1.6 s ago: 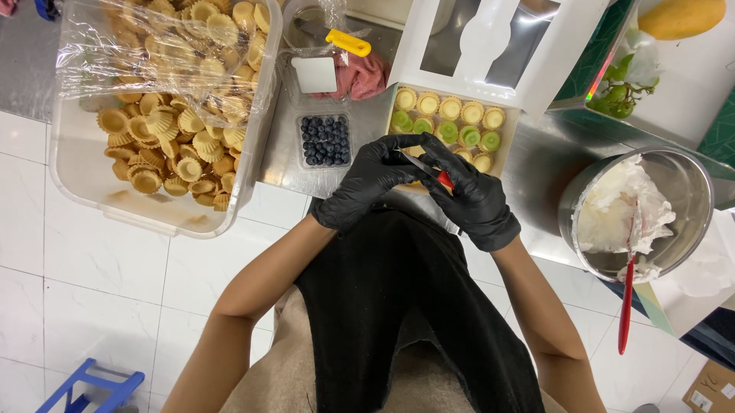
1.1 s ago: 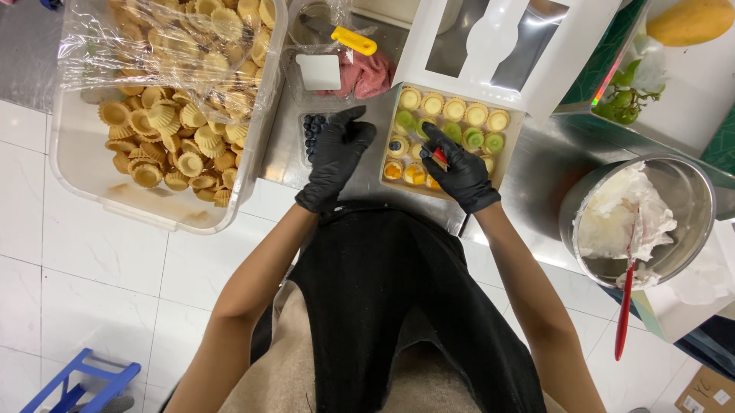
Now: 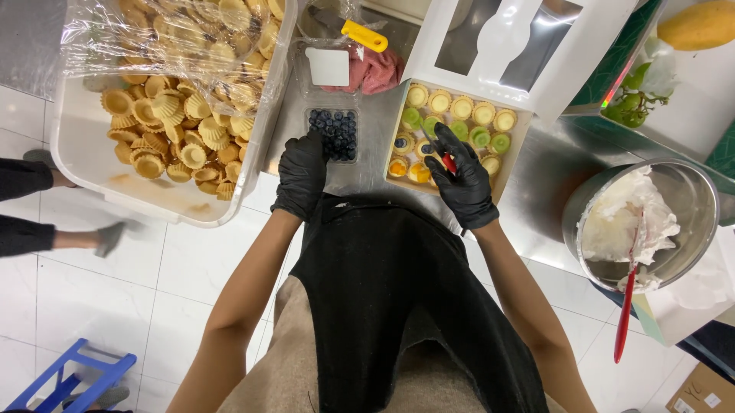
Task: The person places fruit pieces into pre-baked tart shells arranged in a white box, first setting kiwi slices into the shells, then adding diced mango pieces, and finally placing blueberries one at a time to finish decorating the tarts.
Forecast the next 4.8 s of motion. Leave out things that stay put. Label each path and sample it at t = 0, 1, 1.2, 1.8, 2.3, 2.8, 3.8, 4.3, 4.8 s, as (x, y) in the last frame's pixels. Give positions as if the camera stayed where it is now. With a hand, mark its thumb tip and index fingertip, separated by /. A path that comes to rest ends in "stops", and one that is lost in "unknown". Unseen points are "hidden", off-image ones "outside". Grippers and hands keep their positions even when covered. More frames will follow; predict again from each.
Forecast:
small red-handled knife: (443, 157) (417, 198) (417, 197) (417, 204) (481, 195) (461, 178) (466, 149) (464, 163) (417, 185)
blueberry: hidden (401, 167) (402, 172) (415, 183) hidden hidden hidden (456, 160) (456, 160)
left hand: (323, 149)/(316, 146) (392, 171)/(397, 144) (394, 179)/(398, 150) (408, 189)/(417, 142) (415, 171)/(418, 128) (441, 180)/(448, 147) (322, 131)/(315, 108) (324, 146)/(322, 134) (384, 166)/(393, 145)
right hand: (428, 164)/(440, 131) (426, 202)/(413, 166) (428, 201)/(416, 167) (430, 210)/(419, 179) (444, 209)/(455, 173) (454, 195)/(459, 153) (449, 159)/(461, 130) (447, 165)/(459, 138) (422, 179)/(406, 147)

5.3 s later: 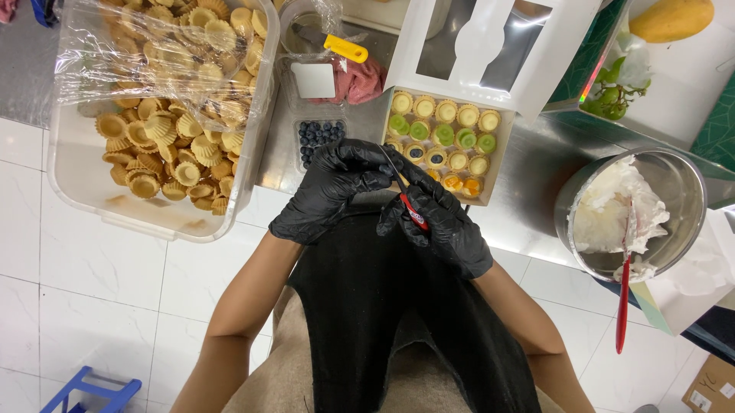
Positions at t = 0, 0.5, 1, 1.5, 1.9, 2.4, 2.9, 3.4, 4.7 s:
small red-handled knife: (404, 195) (406, 204) (423, 210) (432, 190) (492, 154) (473, 160) (476, 156) (454, 171) (437, 181)
blueberry: (386, 170) hidden hidden hidden hidden (463, 160) hidden hidden (462, 162)
left hand: (381, 180)/(383, 161) (389, 193)/(399, 157) (371, 161)/(373, 117) (422, 188)/(430, 157) (411, 171)/(419, 140) (332, 135)/(331, 110) (306, 132)/(300, 115) (322, 125)/(307, 107) (331, 141)/(334, 122)
right hand: (412, 195)/(393, 163) (416, 203)/(406, 175) (424, 228)/(413, 194) (434, 202)/(430, 164) (466, 167)/(483, 126) (459, 167)/(468, 133) (460, 162)/(474, 131) (440, 178)/(452, 148) (425, 191)/(432, 162)

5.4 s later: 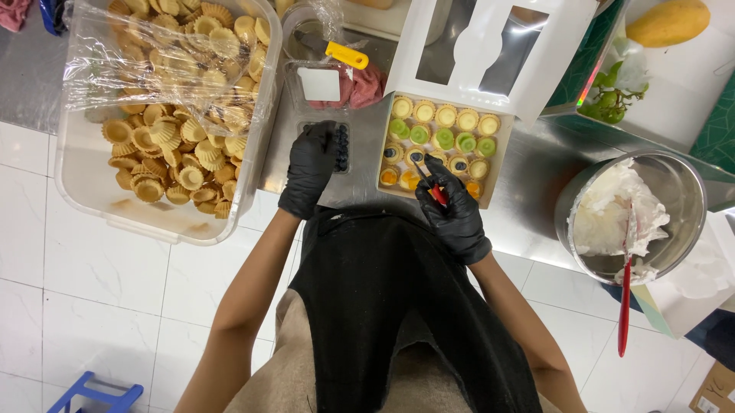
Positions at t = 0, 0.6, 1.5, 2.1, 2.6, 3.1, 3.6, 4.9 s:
small red-handled knife: (433, 188) (410, 201) (410, 207) (421, 217) (439, 211) (485, 175) (489, 168) (499, 206)
blueberry: hidden (392, 169) hidden hidden hidden (478, 171) (479, 170) (469, 161)
left hand: (334, 143)/(334, 133) (383, 175)/(388, 143) (396, 196)/(402, 155) (416, 211)/(422, 168) (430, 210)/(435, 172) (389, 170)/(391, 143) (355, 151)/(356, 129) (389, 118)/(385, 115)
right hand: (419, 196)/(429, 164) (419, 200)/(406, 172) (419, 221)/(417, 185) (428, 222)/(427, 186) (441, 218)/(442, 181) (475, 178)/(484, 150) (480, 173)/(490, 143) (484, 147)/(484, 144)

